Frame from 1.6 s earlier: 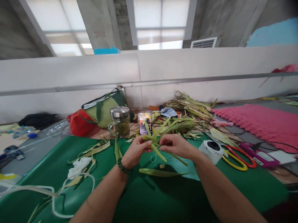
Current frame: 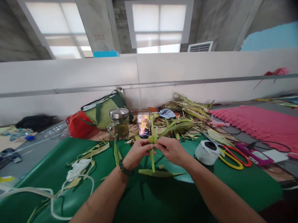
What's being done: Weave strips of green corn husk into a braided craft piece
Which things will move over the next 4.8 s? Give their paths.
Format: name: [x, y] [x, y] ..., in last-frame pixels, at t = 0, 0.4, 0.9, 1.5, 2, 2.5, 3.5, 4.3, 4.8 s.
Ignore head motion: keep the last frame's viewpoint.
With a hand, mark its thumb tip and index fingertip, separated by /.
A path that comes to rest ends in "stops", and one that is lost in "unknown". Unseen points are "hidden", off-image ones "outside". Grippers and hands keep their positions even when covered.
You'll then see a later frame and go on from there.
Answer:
left hand: [158, 147]/[158, 146] [160, 151]/[159, 149] [162, 148]/[160, 148] [160, 146]/[158, 149] [155, 143]/[157, 144] [156, 144]/[156, 143] [155, 144]/[155, 146] [155, 150]/[158, 154] unknown
right hand: [155, 145]/[159, 151] [155, 141]/[157, 144] [158, 135]/[163, 147] [159, 138]/[164, 149] [159, 141]/[163, 142] [163, 139]/[161, 140] [158, 141]/[161, 147] [155, 144]/[154, 145] [155, 128]/[152, 133]

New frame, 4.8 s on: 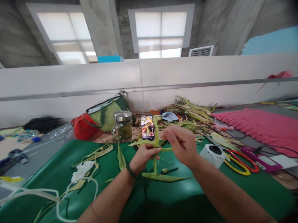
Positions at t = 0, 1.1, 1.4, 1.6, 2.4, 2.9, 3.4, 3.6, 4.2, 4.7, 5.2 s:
right hand: [160, 130]/[156, 136] [160, 147]/[162, 147] [165, 146]/[168, 147] [163, 151]/[165, 149] [161, 151]/[161, 152] [159, 151]/[161, 153] [160, 148]/[163, 144] [162, 148]/[165, 145] [158, 145]/[161, 151] [161, 140]/[165, 147] [158, 145]/[161, 148]

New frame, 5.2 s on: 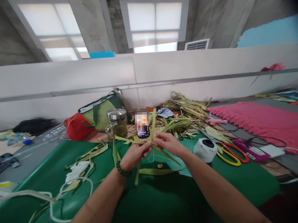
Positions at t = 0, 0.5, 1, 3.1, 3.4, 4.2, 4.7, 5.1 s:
right hand: [152, 142]/[155, 145] [154, 151]/[157, 154] [155, 149]/[159, 153] [151, 140]/[152, 145] [153, 139]/[159, 145] [153, 140]/[158, 146] [152, 149]/[158, 154] [154, 149]/[158, 154]

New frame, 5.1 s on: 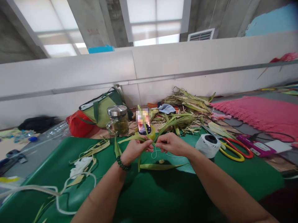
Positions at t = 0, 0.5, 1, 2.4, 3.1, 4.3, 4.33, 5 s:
left hand: [156, 141]/[151, 144] [153, 138]/[152, 143] [155, 142]/[153, 142] [152, 139]/[150, 140] [157, 149]/[161, 153] [150, 136]/[153, 134] [150, 136]/[153, 134] [152, 137]/[153, 137]
right hand: [155, 145]/[159, 151] [154, 144]/[156, 147] [147, 151]/[148, 153] [149, 144]/[153, 146] [146, 149]/[147, 146] [152, 141]/[152, 142] [152, 140]/[152, 142] [143, 151]/[141, 152]

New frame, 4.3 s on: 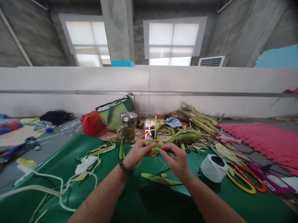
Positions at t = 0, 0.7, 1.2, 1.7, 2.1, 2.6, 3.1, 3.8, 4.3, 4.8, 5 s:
left hand: [159, 145]/[161, 144] [160, 146]/[160, 147] [161, 149]/[161, 149] [162, 153]/[161, 151] [158, 147]/[154, 144] [161, 159]/[157, 160] [162, 152]/[159, 157] [162, 157]/[160, 159] [157, 154]/[155, 157] [157, 156]/[156, 160] [157, 158]/[156, 161]
right hand: [159, 150]/[159, 152] [149, 159]/[146, 160] [159, 146]/[162, 153] [161, 144]/[166, 152] [160, 157]/[155, 156] [157, 151]/[159, 155] [159, 149]/[160, 153] [168, 141]/[163, 143] [164, 156]/[169, 162] [162, 157]/[168, 164] [164, 155]/[170, 162]

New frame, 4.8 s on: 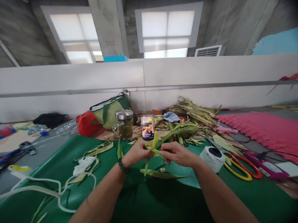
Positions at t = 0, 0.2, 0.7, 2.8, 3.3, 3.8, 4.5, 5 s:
braided green corn husk piece: [153, 147] [154, 147] [153, 147] [150, 153] [154, 145] [161, 141] [168, 140] [158, 144]
right hand: [159, 153]/[166, 160] [162, 151]/[168, 158] [162, 152]/[167, 157] [150, 153]/[146, 154] [156, 143]/[156, 147] [163, 136]/[164, 141] [163, 143]/[165, 142] [150, 153]/[151, 150]

